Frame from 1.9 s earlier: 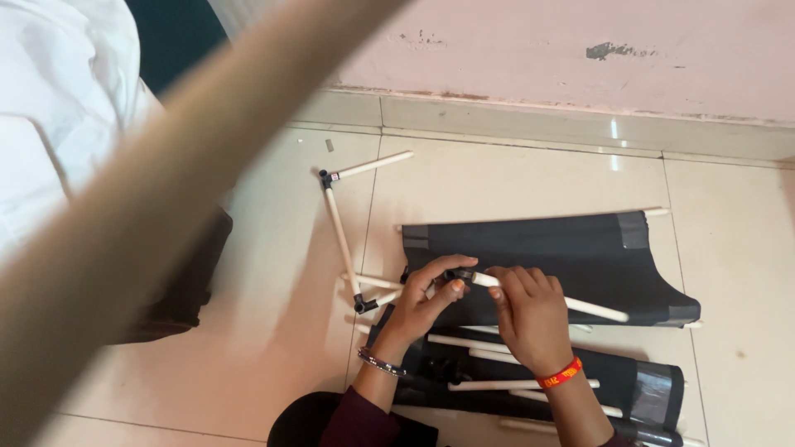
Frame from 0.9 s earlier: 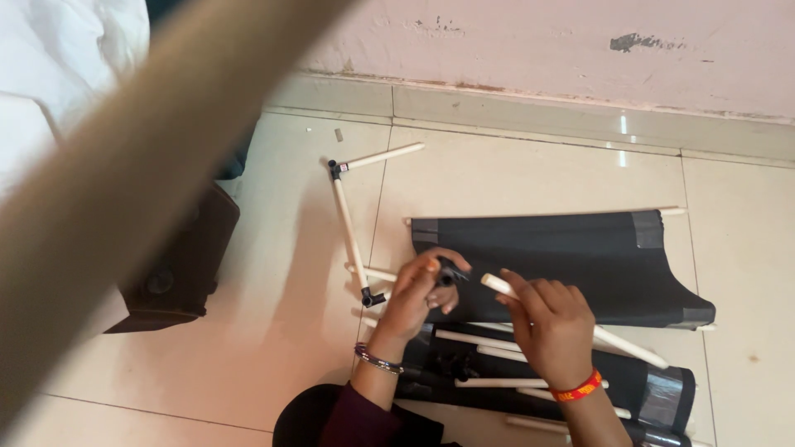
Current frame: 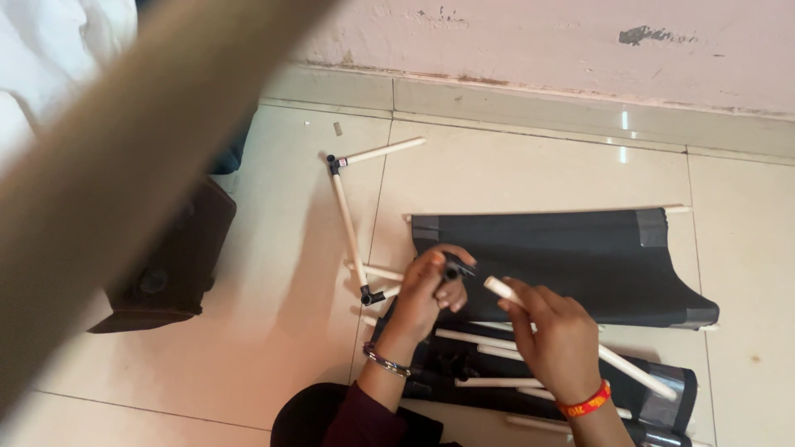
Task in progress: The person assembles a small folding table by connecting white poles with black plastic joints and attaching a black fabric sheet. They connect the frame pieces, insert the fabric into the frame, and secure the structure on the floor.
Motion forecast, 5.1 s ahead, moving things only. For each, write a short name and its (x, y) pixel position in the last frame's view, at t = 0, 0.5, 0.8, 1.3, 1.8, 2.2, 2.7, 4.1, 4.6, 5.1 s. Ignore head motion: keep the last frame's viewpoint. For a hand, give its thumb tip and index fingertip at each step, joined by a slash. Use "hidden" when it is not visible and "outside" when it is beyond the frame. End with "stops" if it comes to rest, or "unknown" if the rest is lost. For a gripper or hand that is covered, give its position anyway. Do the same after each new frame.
long white pole: (579, 338) (546, 297) (534, 235) stops
black joint with white leg: (455, 269) (458, 265) (466, 266) (471, 271) (465, 263) (474, 271) (477, 274) (608, 319) (601, 320) (622, 320)
short white pole: hidden hidden hidden (543, 314) (501, 321) (530, 328) (542, 332) hidden hidden hidden
left hand: (435, 253)/(470, 265) (441, 247)/(470, 262) (452, 248)/(477, 267) (460, 252)/(479, 272) (471, 264)/(478, 266) (462, 261)/(484, 273) (465, 264)/(489, 274) (517, 346)/(516, 336) (487, 309)/(494, 296) (484, 314)/(492, 303)
right hand: (508, 301)/(511, 282) (494, 311)/(498, 297) (488, 330)/(495, 324) (500, 325)/(499, 314) (505, 322)/(506, 309) (514, 315)/(511, 303) (522, 317)/(524, 303) (657, 326)/(597, 329) (633, 329)/(587, 336) (653, 334)/(596, 331)

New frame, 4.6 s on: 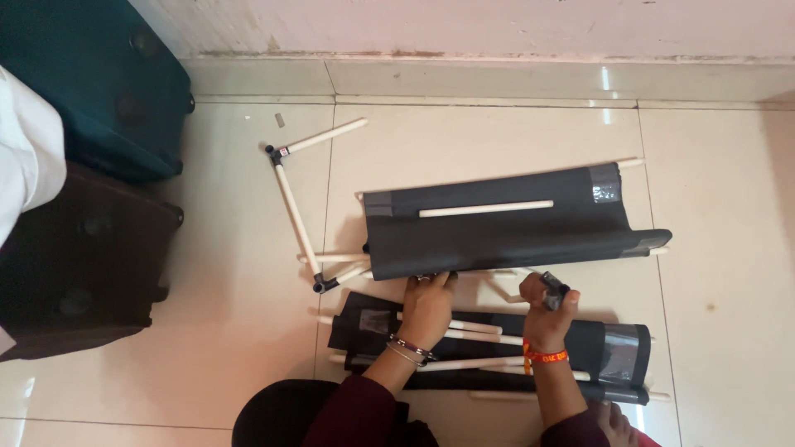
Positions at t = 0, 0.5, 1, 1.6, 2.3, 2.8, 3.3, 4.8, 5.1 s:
black joint with white leg: (554, 291) (578, 288) (577, 286) (468, 295) (500, 302) (470, 318) (461, 323) (441, 337) (473, 320)
short white pole: hidden hidden hidden (444, 280) (473, 274) (450, 287) (441, 290) (433, 297) (442, 295)
black joint with white leg: hidden hidden hidden hidden (424, 300) (395, 247) (389, 245) (378, 249) (393, 251)
left hand: (445, 290)/(453, 277) (446, 295)/(454, 284) (440, 299)/(438, 291) (434, 284)/(421, 278) (432, 315)/(423, 303) (402, 245)/(404, 233) (392, 248)/(386, 234) (384, 247)/(377, 236) (403, 252)/(402, 233)
right hand: (583, 296)/(544, 307) (608, 298)/(555, 300) (605, 301)/(557, 303) (462, 302)/(462, 294) (483, 297)/(483, 283) (480, 317)/(467, 291) (476, 325)/(462, 294) (458, 329)/(450, 299) (460, 322)/(461, 307)

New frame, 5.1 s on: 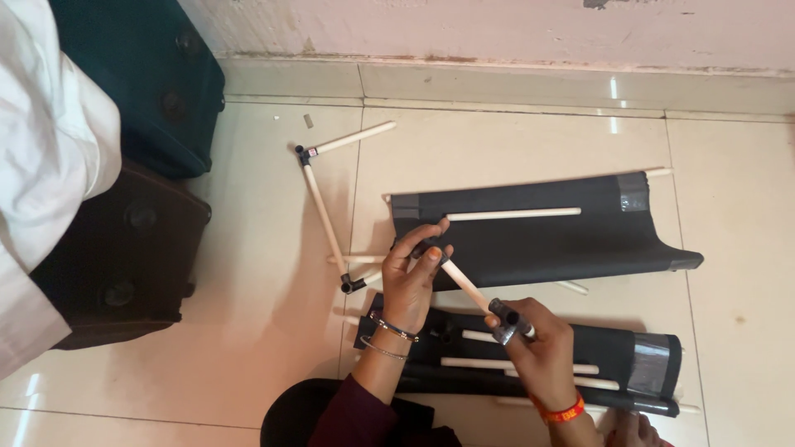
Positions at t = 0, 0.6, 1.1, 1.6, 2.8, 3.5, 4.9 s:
long white pole: (513, 214) (513, 214) (513, 214) (513, 214) (513, 214) (513, 214) (543, 293)
black joint with white leg: (508, 320) (527, 315) (554, 313) (543, 305) (529, 311) (536, 277) hidden
black joint with white leg: (431, 250) (438, 250) (460, 265) (483, 286) (489, 289) (436, 249) (432, 258)
left hand: (441, 251)/(440, 233) (453, 263)/(437, 220) (482, 282)/(486, 265) (503, 287)/(493, 281) (501, 292)/(511, 282) (456, 267)/(457, 245) (424, 241)/(431, 265)
right hand: (494, 322)/(496, 307) (489, 316)/(487, 306) (521, 293)/(523, 307) (519, 284)/(515, 306) (508, 291)/(499, 298) (508, 279)/(511, 273) (503, 281)/(494, 266)

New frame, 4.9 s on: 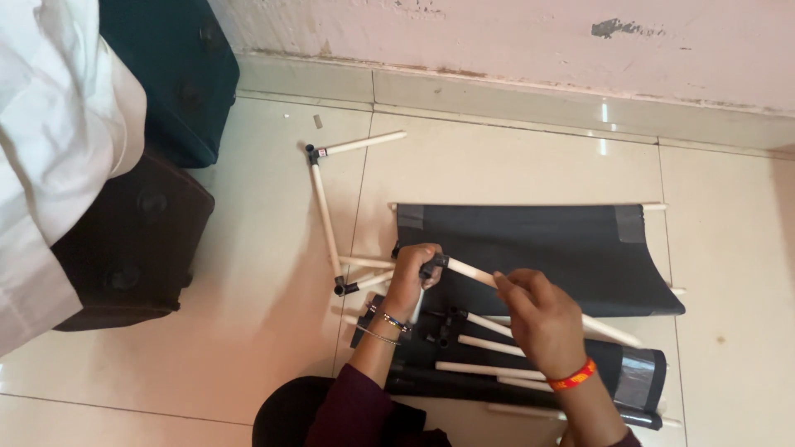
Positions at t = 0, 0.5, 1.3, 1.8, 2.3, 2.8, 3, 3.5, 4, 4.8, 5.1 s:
long white pole: (542, 304) (551, 332) (489, 308) (452, 258) (413, 239) (401, 249) (410, 254) (413, 253) (431, 251) (452, 234) (575, 149)
black joint with white leg: hidden hidden hidden hidden hidden (490, 322) (494, 323) (488, 334) (479, 350) (560, 296) (595, 273)
black joint with white leg: (434, 264) (430, 278) (396, 258) (390, 178) (346, 162) (305, 182) (319, 190) (329, 184) (374, 161) (416, 135) (534, 45)
left hand: (427, 247)/(432, 271) (428, 259)/(424, 288) (374, 236)/(398, 252) (471, 259)/(480, 242) (420, 233)/(432, 234) (392, 234)/(408, 235) (400, 235)/(414, 237) (405, 234)/(419, 235) (432, 234)/(442, 239) (468, 249)/(482, 253) (497, 284)/(492, 266)
right hand: (503, 291)/(496, 275) (504, 311)/(496, 300) (476, 308)/(471, 289) (475, 297)/(469, 292) (459, 319)/(458, 309) (488, 324)/(503, 309) (489, 328)/(503, 307) (484, 334)/(492, 315) (467, 335)/(479, 326) (463, 305)/(457, 310) (598, 228)/(582, 251)

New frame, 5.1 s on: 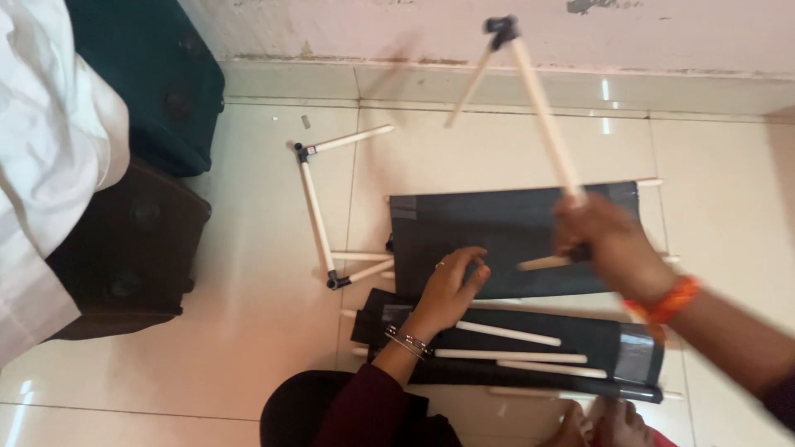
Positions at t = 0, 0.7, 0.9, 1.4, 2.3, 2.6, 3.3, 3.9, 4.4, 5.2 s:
long white pole: (549, 130) (579, 255) (633, 248) outside (698, 175) (708, 179) (694, 167) (696, 170) (704, 176) (695, 172)
black joint with white leg: (578, 252) (659, 327) (683, 348) (767, 281) (695, 263) (702, 268) (686, 254) (686, 262) (695, 272) (666, 267)
black joint with white leg: (502, 30) (494, 165) (545, 138) outside (683, 89) (699, 92) (683, 77) (688, 76) (700, 82) (704, 72)
black fabric sheet with poles: (522, 242) (522, 242) (522, 242) (522, 242) (496, 221) (499, 223) (561, 215) (589, 212) (573, 233) (545, 232)
left hand: (485, 269)/(481, 252) (493, 140)/(542, 143) (549, 117)/(591, 132) (651, 215)/(641, 218) (580, 253)/(582, 244) (576, 260)/(587, 243) (618, 258)/(637, 241) (635, 265)/(662, 243) (661, 271)/(666, 259) (648, 267)/(639, 256)
right hand: (577, 207)/(564, 231) (621, 309)/(616, 325) (672, 287)/(644, 316) (792, 233)/(758, 251) (716, 214)/(692, 236) (724, 218)/(697, 238) (707, 210)/(683, 226) (707, 214)/(680, 232) (718, 221)/(691, 238) (699, 219)/(669, 234)

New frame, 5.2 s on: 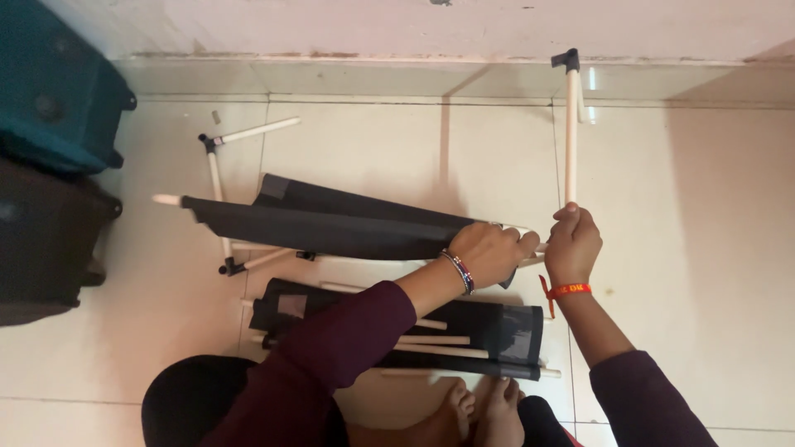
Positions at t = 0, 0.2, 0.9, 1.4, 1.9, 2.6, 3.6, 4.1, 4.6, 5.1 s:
long white pole: (571, 159) (562, 159) (561, 203) (555, 175) (527, 190) (526, 193) (558, 182) (541, 185) (522, 195) (551, 199)
black joint with white leg: (547, 255) (540, 254) (552, 293) (539, 284) (525, 291) hidden (547, 287) (532, 286) (520, 296) (555, 294)
black joint with white leg: (566, 60) (561, 62) (563, 119) (558, 63) (519, 77) hidden (559, 72) (540, 79) (522, 91) (541, 90)
black fabric sheet with poles: (354, 223) (362, 229) (370, 245) (390, 201) (384, 205) (395, 196) (382, 194) (355, 172) (346, 164) (378, 192)
left hand: (525, 255)/(519, 245) (524, 264)/(513, 256) (472, 229)/(477, 222) (476, 114)/(454, 120) (528, 101)/(518, 52) (539, 92)/(529, 89) (518, 83)/(510, 76) (508, 83)/(492, 83) (519, 90)/(504, 89) (530, 87)/(515, 92)
right hand: (575, 206)/(555, 223) (560, 213)/(543, 229) (553, 246)/(555, 218) (563, 202)/(540, 233) (540, 211)/(524, 245) (523, 215)/(516, 238) (558, 197)/(549, 223) (534, 197)/(531, 226) (518, 208)/(516, 237) (538, 89)/(527, 101)

